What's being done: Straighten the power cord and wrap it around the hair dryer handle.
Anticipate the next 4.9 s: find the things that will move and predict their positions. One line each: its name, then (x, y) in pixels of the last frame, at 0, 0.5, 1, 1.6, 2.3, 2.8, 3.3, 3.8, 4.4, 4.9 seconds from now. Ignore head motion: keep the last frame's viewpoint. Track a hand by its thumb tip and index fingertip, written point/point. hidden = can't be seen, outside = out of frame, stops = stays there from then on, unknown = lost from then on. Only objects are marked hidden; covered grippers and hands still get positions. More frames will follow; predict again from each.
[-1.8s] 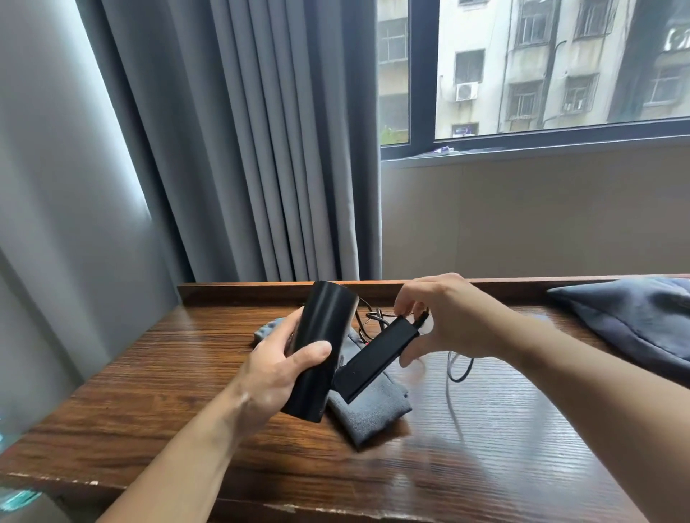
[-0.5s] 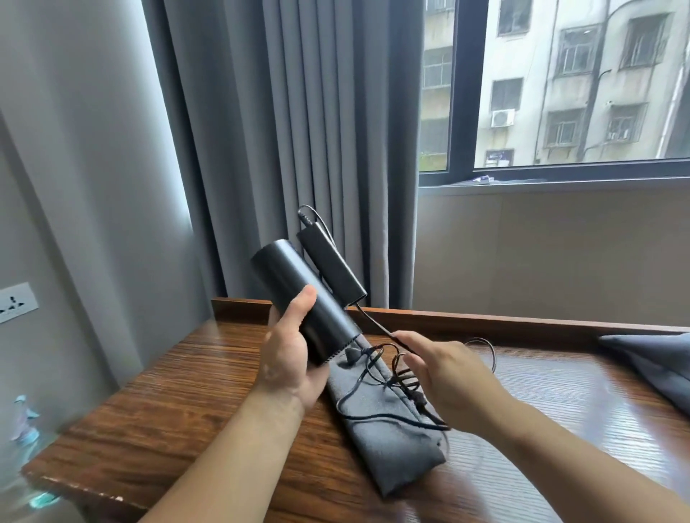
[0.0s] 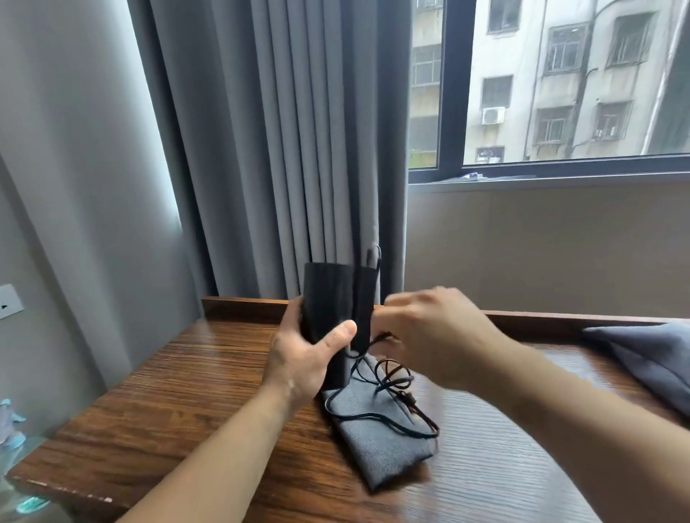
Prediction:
black hair dryer with cord: (336, 321) (353, 375) (322, 302) (312, 302) (343, 365) (298, 295) (319, 315) (332, 365) (334, 390) (315, 387)
left hand: (355, 325)/(331, 304) (351, 387)/(360, 347) (329, 308)/(329, 290) (328, 324)/(301, 292) (333, 381)/(368, 339) (302, 294)/(297, 277) (336, 348)/(311, 303) (346, 392)/(342, 343) (325, 421)/(345, 373) (310, 406)/(341, 365)
right hand: (371, 347)/(384, 340) (400, 298)/(397, 295) (376, 330)/(365, 343) (370, 349)/(386, 358) (389, 307)/(391, 316) (362, 361)/(352, 366) (388, 352)/(394, 354) (396, 340)/(417, 331) (409, 326)/(416, 339) (410, 323)/(406, 327)

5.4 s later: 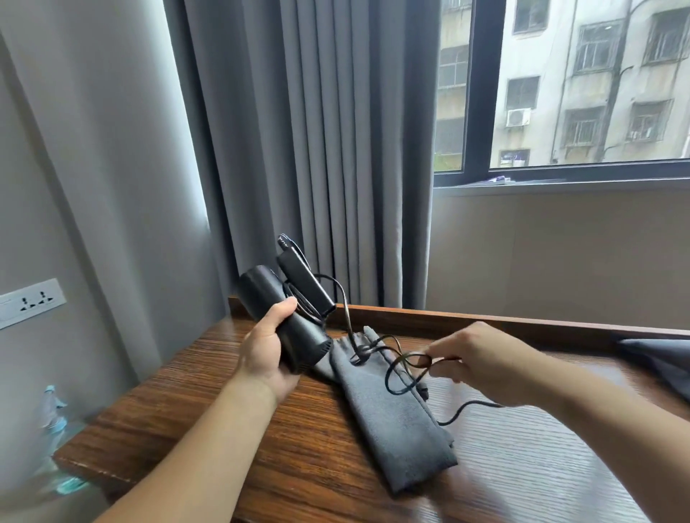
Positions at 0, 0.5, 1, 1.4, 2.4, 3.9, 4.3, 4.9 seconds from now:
black hair dryer with cord: (292, 310) (306, 305) (330, 307) (311, 302) (357, 362) (352, 316) (347, 368) (336, 283)
left hand: (302, 299)/(311, 300) (314, 301)/(318, 295) (337, 306)/(358, 295) (334, 300)/(304, 294) (358, 383)/(378, 343) (353, 351)/(348, 295) (341, 394)/(364, 348) (351, 276)/(357, 271)
right hand: (426, 366)/(436, 369) (427, 368)/(420, 360) (389, 322)/(373, 303) (370, 364)/(384, 383) (407, 306)/(432, 322) (405, 312)/(412, 316) (410, 320)/(416, 323) (399, 351)/(377, 351)

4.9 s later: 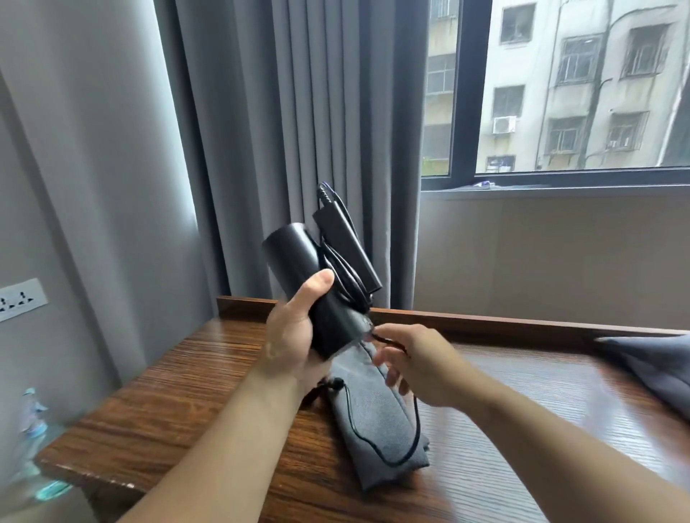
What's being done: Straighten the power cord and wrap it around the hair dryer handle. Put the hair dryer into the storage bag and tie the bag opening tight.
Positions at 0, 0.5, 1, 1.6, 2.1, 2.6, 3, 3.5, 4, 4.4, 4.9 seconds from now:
black hair dryer with cord: (326, 283) (312, 279) (340, 294) (379, 367) (342, 263) (345, 298) (373, 339) (401, 388) (391, 362) (398, 345) (461, 362)
gray drawstring bag with yellow print: (375, 415) (375, 415) (375, 415) (375, 415) (375, 415) (375, 415) (375, 415) (375, 415) (375, 415) (375, 415) (380, 388)
left hand: (340, 275)/(347, 270) (342, 287)/(304, 263) (352, 330)/(332, 280) (385, 389)/(403, 349) (363, 261)/(349, 249) (375, 311)/(336, 287) (399, 364)/(372, 322) (402, 420)/(406, 358) (407, 366)/(423, 354) (409, 334)/(407, 320) (427, 480)/(390, 412)
right hand: (387, 349)/(365, 349) (365, 359)/(372, 376) (410, 306)/(419, 326) (423, 290)/(440, 289) (397, 305)/(388, 315) (387, 377)/(370, 379) (398, 324)/(401, 328) (436, 325)/(456, 318) (417, 319)/(400, 326) (405, 384)/(404, 326) (462, 383)/(456, 357)

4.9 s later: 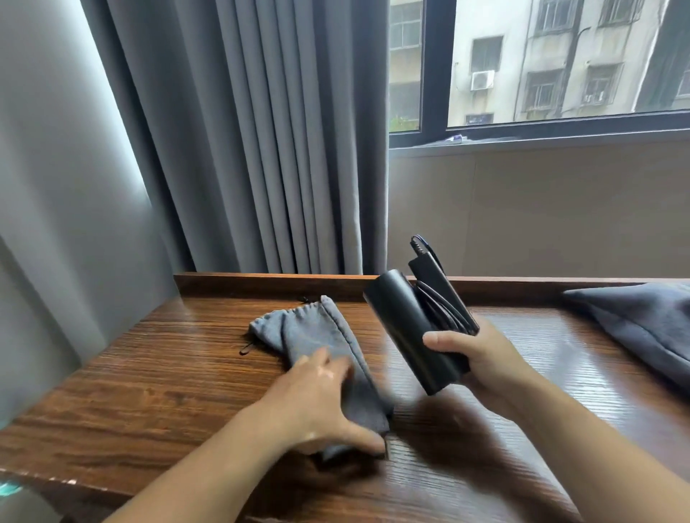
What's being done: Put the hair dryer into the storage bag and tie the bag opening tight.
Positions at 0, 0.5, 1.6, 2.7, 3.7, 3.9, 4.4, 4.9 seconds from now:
black hair dryer with cord: (424, 326) (442, 340) (451, 355) (444, 389) (390, 372) (386, 395) (385, 381) (367, 373)
gray drawstring bag with yellow print: (329, 361) (347, 360) (308, 388) (263, 362) (282, 352) (278, 362) (323, 341) (333, 323)
left hand: (387, 448)/(354, 380) (300, 388)/(321, 392) (348, 339)/(356, 326) (329, 358)/(338, 291) (366, 399)/(374, 302) (344, 398)/(387, 303) (403, 421)/(398, 318) (367, 398)/(374, 337)
right hand: (423, 348)/(420, 320) (446, 360)/(435, 333) (462, 370)/(439, 344) (461, 406)/(430, 361) (368, 362)/(383, 355) (370, 391)/(375, 370) (367, 352)/(380, 339) (398, 353)/(389, 348)

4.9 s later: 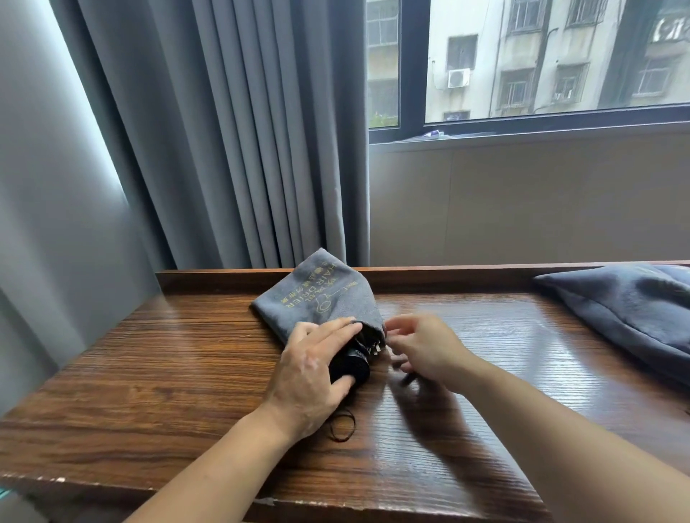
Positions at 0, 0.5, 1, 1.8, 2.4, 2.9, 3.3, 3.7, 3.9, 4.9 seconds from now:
gray drawstring bag with yellow print: (320, 307) (334, 306) (354, 314) (362, 328) (360, 327) (357, 325) (356, 318) (356, 319) (355, 322) (352, 313)
left hand: (355, 382)/(359, 323) (349, 374)/(336, 326) (333, 350)/(344, 333) (289, 384)/(291, 380) (246, 384)/(241, 396) (359, 403)/(344, 382) (349, 354)/(331, 386) (326, 350)/(308, 384) (304, 396)/(298, 405) (366, 366)/(373, 357)
right hand: (383, 338)/(374, 334) (388, 323)/(374, 326) (370, 343)/(387, 341) (457, 378)/(451, 380) (529, 376)/(519, 378) (403, 397)/(409, 373) (396, 361)/(410, 382) (406, 358)/(416, 371) (424, 366)/(448, 380) (369, 362)/(383, 370)

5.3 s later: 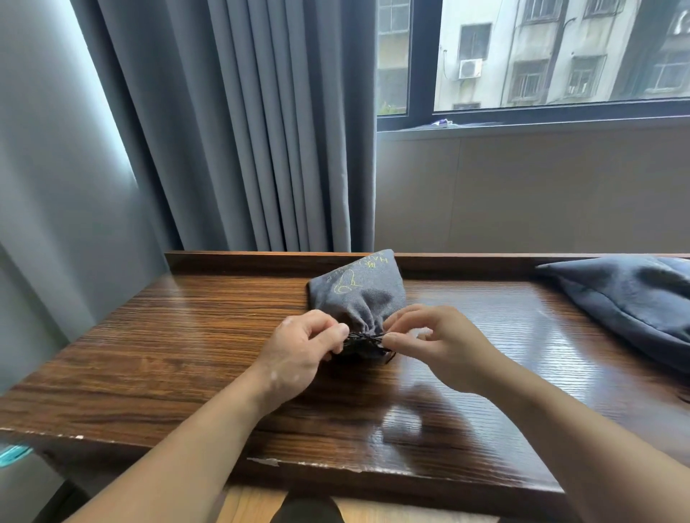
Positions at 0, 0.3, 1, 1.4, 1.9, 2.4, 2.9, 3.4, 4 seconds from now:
gray drawstring bag with yellow print: (358, 300) (358, 301) (357, 306) (357, 306) (354, 298) (355, 300) (360, 315) (362, 321) (444, 322)
left hand: (353, 328)/(343, 348) (322, 292)/(306, 321) (296, 330)/(277, 350) (347, 404)/(337, 405) (354, 321)/(362, 314) (365, 347)/(378, 335) (367, 353)/(373, 363) (325, 375)/(329, 378) (457, 330)/(423, 294)
right hand: (383, 336)/(387, 345) (404, 300)/(399, 322) (429, 317)/(444, 336) (413, 320)/(419, 321) (354, 341)/(373, 337) (375, 346)/(393, 357) (381, 361)/(388, 373) (418, 383)/(427, 386) (465, 347)/(468, 302)

